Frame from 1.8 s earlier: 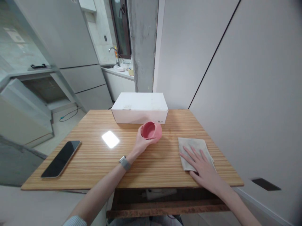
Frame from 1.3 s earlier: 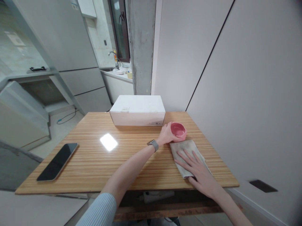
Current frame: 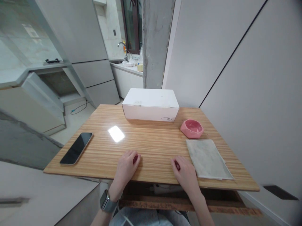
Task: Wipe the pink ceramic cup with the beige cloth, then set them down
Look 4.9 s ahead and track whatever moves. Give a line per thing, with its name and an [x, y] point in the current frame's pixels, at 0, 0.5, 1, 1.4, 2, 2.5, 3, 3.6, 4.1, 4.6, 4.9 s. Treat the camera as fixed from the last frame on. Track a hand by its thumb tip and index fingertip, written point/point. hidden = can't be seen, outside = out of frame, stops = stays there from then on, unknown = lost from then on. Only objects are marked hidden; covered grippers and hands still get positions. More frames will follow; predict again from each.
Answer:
pink ceramic cup: [192, 129] [192, 129] [192, 129] [192, 129] [192, 129] [192, 129] [192, 129] [194, 129] [188, 130] [136, 124] [127, 123]
left hand: [139, 156]/[137, 161] [138, 156]/[137, 161] [138, 156]/[136, 161] [138, 156]/[136, 161] [138, 155]/[136, 161] [138, 155]/[136, 161] [139, 152]/[136, 159] [195, 138]/[190, 123] [197, 133]/[185, 119] [143, 126]/[133, 118] [134, 125]/[124, 118]
right hand: [173, 160]/[174, 167] [172, 161]/[174, 167] [172, 162]/[173, 167] [173, 162]/[173, 167] [172, 161]/[174, 167] [172, 161]/[174, 167] [172, 160]/[174, 167] [175, 162]/[174, 165] [176, 162]/[174, 166] [174, 161]/[174, 167] [189, 165]/[192, 160]

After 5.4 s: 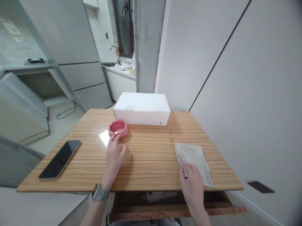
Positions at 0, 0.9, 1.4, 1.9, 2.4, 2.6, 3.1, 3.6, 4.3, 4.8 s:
beige cloth: [193, 163] [148, 170] [100, 166] [96, 168] stops
left hand: [127, 143]/[122, 135] [135, 169]/[136, 161] [87, 164]/[89, 157] [136, 165]/[134, 171] [136, 162]/[133, 169] [136, 163]/[134, 169] [136, 164]/[133, 171] [136, 164]/[133, 171] [137, 163]/[134, 171] [126, 131]/[114, 121]
right hand: [181, 168]/[180, 164] [170, 170]/[166, 168] [175, 169]/[173, 167] [160, 167]/[162, 174] stops

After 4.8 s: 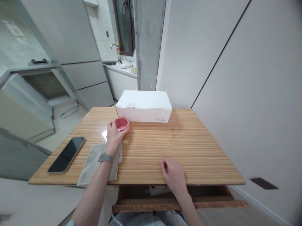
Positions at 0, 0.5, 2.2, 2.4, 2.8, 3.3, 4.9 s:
pink ceramic cup: [122, 126] [146, 127] [147, 127] [148, 127] [149, 132] stops
beige cloth: [99, 163] [99, 163] [164, 173] [165, 171] [175, 145] [162, 126] [160, 130]
left hand: [129, 128]/[116, 118] [151, 130]/[144, 119] [157, 147]/[155, 137] [153, 135]/[142, 117] [154, 139]/[145, 121] [141, 125]/[150, 125] [149, 131]/[151, 128]
right hand: [162, 162]/[164, 168] [163, 162]/[164, 168] [173, 163]/[168, 162] [175, 162]/[170, 161] [183, 141]/[181, 139] [163, 128]/[160, 123] [155, 139]/[150, 130]

